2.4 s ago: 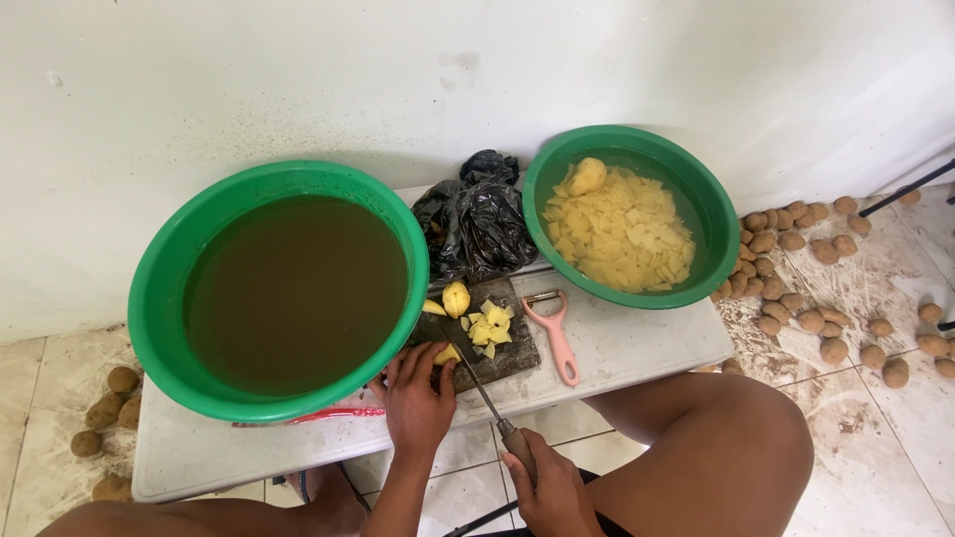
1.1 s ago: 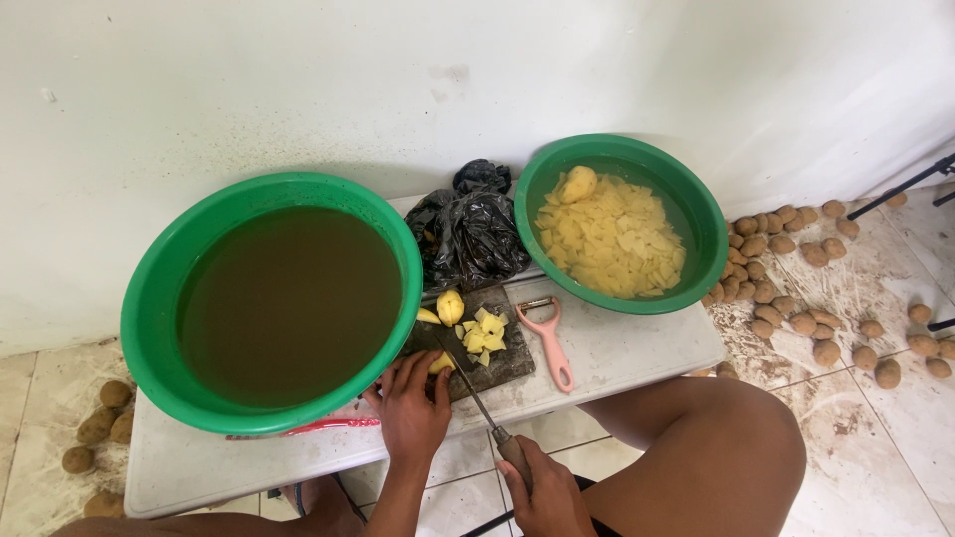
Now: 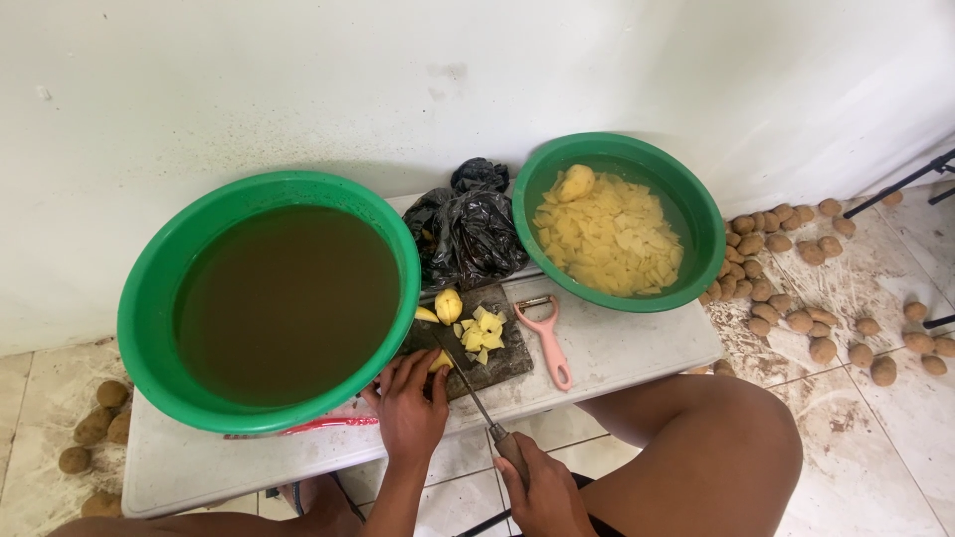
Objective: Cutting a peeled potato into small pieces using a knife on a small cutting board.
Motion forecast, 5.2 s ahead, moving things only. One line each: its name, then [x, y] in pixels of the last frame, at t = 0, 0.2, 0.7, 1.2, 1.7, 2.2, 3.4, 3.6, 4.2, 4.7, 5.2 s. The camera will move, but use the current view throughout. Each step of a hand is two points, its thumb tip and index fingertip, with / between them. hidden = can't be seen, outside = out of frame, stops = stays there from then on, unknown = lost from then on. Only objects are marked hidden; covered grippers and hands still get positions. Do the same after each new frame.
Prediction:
knife with a wooden handle: [483, 410] [482, 409] [483, 412] [481, 407] [482, 409] [484, 405] [487, 382] [483, 383] [479, 388] [472, 382] [481, 395]
peeled potato piece: [440, 361] [440, 360] [440, 361] [438, 360] [438, 361] [441, 358] [434, 345] stops
left hand: [444, 371]/[437, 352] [444, 371]/[437, 352] [444, 370]/[436, 351] [442, 370]/[434, 351] [446, 369]/[434, 351] [446, 368]/[438, 350] [440, 354]/[433, 338] stops
right hand: [502, 464]/[511, 444] [501, 464]/[509, 449] [500, 462]/[510, 445] [500, 460]/[507, 444] [502, 462]/[509, 445] [503, 459]/[510, 444] [507, 436]/[513, 418] [502, 436]/[510, 420] [498, 441]/[511, 420] [486, 426]/[496, 409] [498, 443]/[511, 427]

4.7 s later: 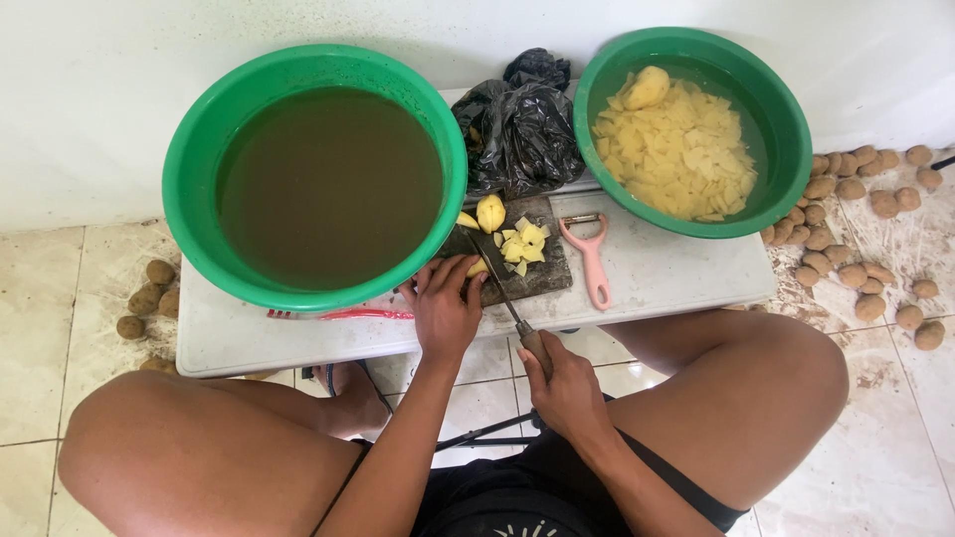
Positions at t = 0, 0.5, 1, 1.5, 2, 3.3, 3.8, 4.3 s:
knife with a wooden handle: [513, 312] [521, 325] [529, 329] [551, 314] [558, 323] [524, 319] [518, 322] [513, 319]
left hand: [482, 275]/[475, 260] [481, 276]/[475, 259] [481, 277]/[475, 259] [506, 290]/[506, 261] [519, 274]/[517, 246] [480, 273]/[477, 257] stops
right hand: [523, 355]/[534, 341] [534, 373]/[547, 359] [546, 379]/[558, 362] [573, 366]/[587, 334] [573, 372]/[589, 345] [537, 368]/[550, 353] [533, 375]/[547, 357] [527, 372]/[539, 356]

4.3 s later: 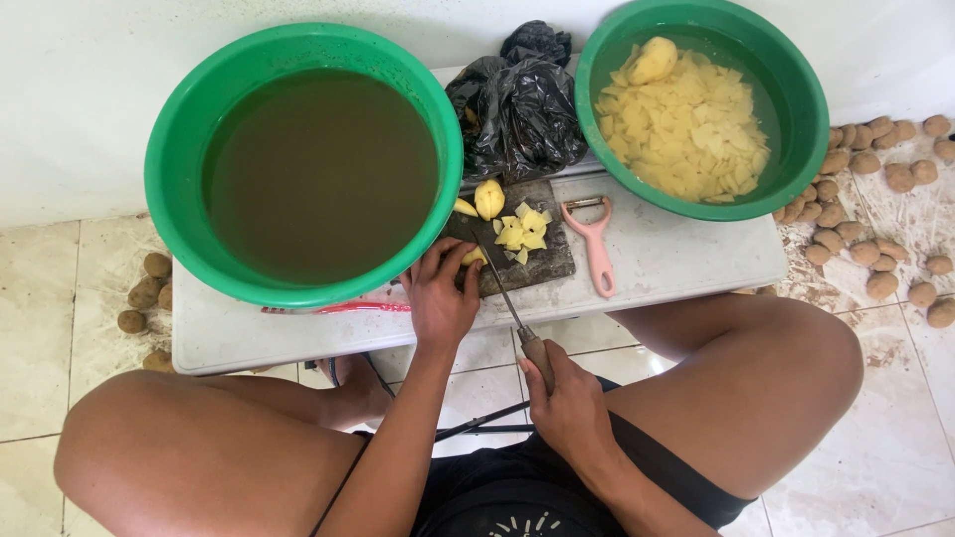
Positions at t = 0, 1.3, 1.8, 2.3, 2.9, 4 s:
knife with a wooden handle: [512, 310] [524, 325] [550, 306] [558, 304] [513, 310] [506, 302]
left hand: [477, 264]/[473, 248] [475, 263]/[472, 248] [503, 263]/[503, 241] [514, 260]/[514, 225] [471, 262]/[468, 251] [469, 262]/[468, 250]
right hand: [526, 365]/[538, 347] [539, 377]/[553, 359] [567, 360]/[582, 328] [572, 358]/[591, 333] [529, 361]/[541, 346] [518, 349]/[533, 332]

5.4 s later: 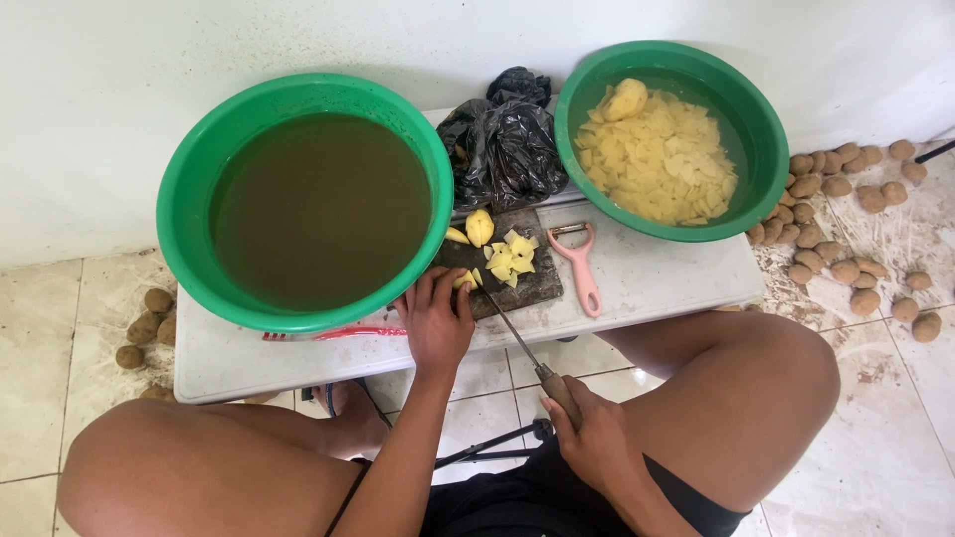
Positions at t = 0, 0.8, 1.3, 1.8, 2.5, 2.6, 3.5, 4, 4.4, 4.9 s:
knife with a wooden handle: [527, 349] [532, 344] [518, 338] [509, 333] [499, 329] [497, 326] [519, 345] [544, 329] [554, 331] [507, 332]
left hand: [466, 286]/[462, 273] [463, 291]/[469, 268] [465, 288]/[461, 274] [464, 287]/[460, 273] [463, 286]/[461, 272] [463, 286]/[461, 273] [464, 285]/[463, 267] [495, 285]/[497, 270] [474, 286]/[471, 257] [462, 286]/[463, 273]
right hand: [549, 404]/[556, 385] [552, 401]/[560, 387] [536, 391]/[545, 375] [526, 388]/[535, 372] [516, 384]/[528, 372] [513, 379]/[526, 369] [541, 401]/[555, 374] [568, 386]/[576, 350] [570, 388]/[585, 359] [524, 385]/[533, 367]

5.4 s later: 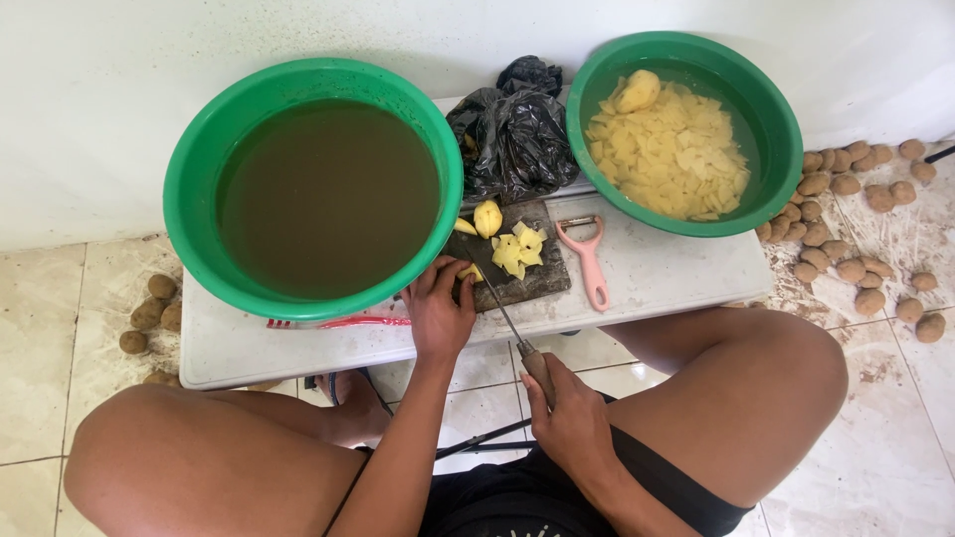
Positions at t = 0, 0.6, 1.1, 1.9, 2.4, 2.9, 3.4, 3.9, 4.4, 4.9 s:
knife with a wooden handle: [512, 325] [505, 321] [514, 332] [542, 323] [542, 320] [531, 321] [518, 327] [515, 329] stops
left hand: [469, 280]/[468, 268] [469, 279]/[468, 268] [469, 279]/[468, 266] [501, 281]/[504, 267] [473, 283]/[470, 264] [472, 288]/[471, 281] [475, 288]/[474, 277] [476, 282]/[475, 278] stops
right hand: [528, 382]/[545, 358] [521, 375]/[541, 352] [528, 386]/[545, 360] [566, 378]/[574, 340] [557, 377]/[570, 351] [546, 375]/[560, 352] [535, 384]/[549, 359] [531, 386]/[543, 361] stops

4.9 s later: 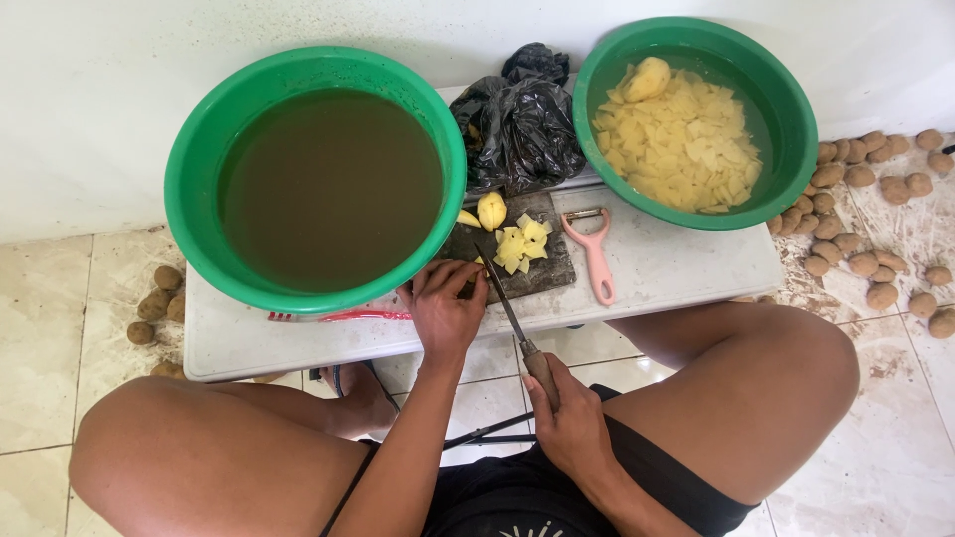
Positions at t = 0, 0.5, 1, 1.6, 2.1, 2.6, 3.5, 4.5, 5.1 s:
knife with a wooden handle: [516, 327] [508, 315] [505, 307] [515, 326] [527, 343] [537, 341] [518, 330] [518, 330] [509, 323]
right hand: [530, 384]/[540, 359] [519, 369]/[535, 346] [516, 359]/[528, 334] [531, 387]/[546, 358] [546, 407]/[553, 380] [554, 402]/[557, 382] [536, 392]/[548, 363] [534, 393]/[546, 365] [525, 384]/[538, 356]

